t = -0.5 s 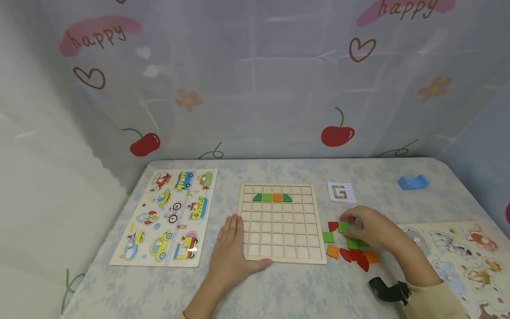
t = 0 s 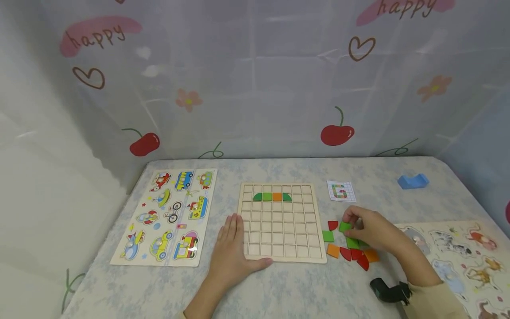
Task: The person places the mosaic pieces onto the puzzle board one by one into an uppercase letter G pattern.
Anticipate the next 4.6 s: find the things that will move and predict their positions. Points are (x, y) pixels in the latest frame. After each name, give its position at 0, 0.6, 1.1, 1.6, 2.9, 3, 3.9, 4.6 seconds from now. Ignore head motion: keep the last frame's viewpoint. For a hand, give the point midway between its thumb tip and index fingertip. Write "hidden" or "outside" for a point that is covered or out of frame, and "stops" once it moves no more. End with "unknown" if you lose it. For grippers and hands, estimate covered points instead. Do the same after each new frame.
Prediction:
green square tile: (345, 228) (313, 214) (276, 207) (264, 204) (257, 203) stops
right hand: (346, 231) (314, 215) (277, 206) (264, 205) (263, 204) (268, 205) (361, 245) (372, 257)

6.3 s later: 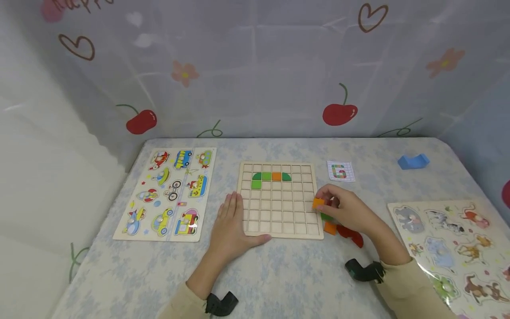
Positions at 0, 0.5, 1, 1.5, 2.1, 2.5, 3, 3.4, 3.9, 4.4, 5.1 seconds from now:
orange square tile: (318, 204) (292, 195) (271, 192) (258, 192) stops
right hand: (317, 204) (291, 196) (270, 192) (259, 192) (256, 192) (256, 192) (255, 193) (256, 194) (260, 197) (281, 198) (326, 213)

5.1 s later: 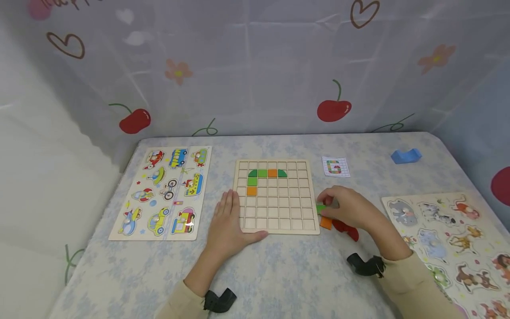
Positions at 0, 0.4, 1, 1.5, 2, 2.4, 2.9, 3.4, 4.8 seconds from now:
green square tile: (321, 209) (322, 210) (322, 209) (321, 207) (322, 207) (313, 201) (289, 201) (265, 202) (251, 201)
right hand: (321, 209) (324, 210) (325, 211) (322, 208) (322, 207) (314, 202) (289, 202) (266, 204) (252, 201)

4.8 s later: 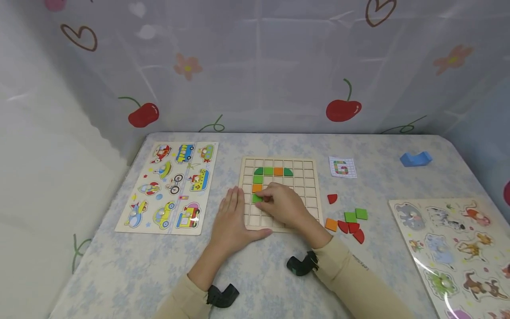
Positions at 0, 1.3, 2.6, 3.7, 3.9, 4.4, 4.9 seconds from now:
red quarter-circle tile: (332, 198) (332, 198) (330, 198) (332, 199) (330, 197) (310, 199) (271, 204)
right hand: (257, 199) (262, 200) (332, 201) (332, 203) (328, 199) (307, 199) (269, 207)

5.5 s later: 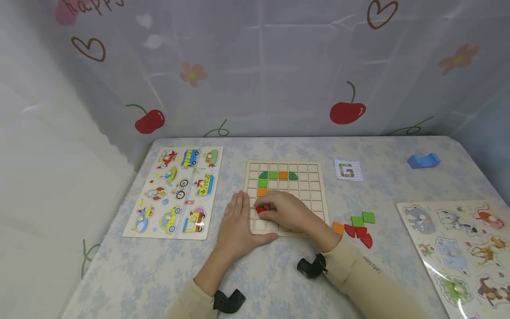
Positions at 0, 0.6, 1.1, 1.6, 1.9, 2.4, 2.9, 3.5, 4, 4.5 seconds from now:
right hand: (259, 212) (258, 214) (260, 214) (273, 212) (304, 212) (355, 215) (367, 221) stops

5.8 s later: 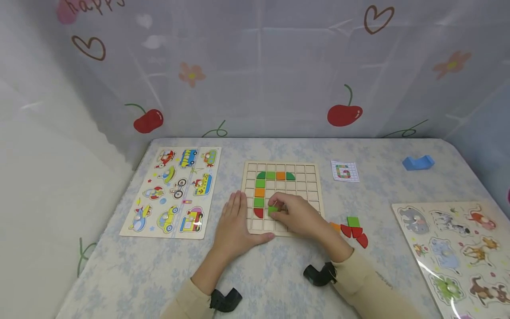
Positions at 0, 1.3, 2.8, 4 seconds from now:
orange square tile: (335, 227) hidden (335, 230) (297, 213)
right hand: (271, 211) (288, 218) (338, 231) (296, 213)

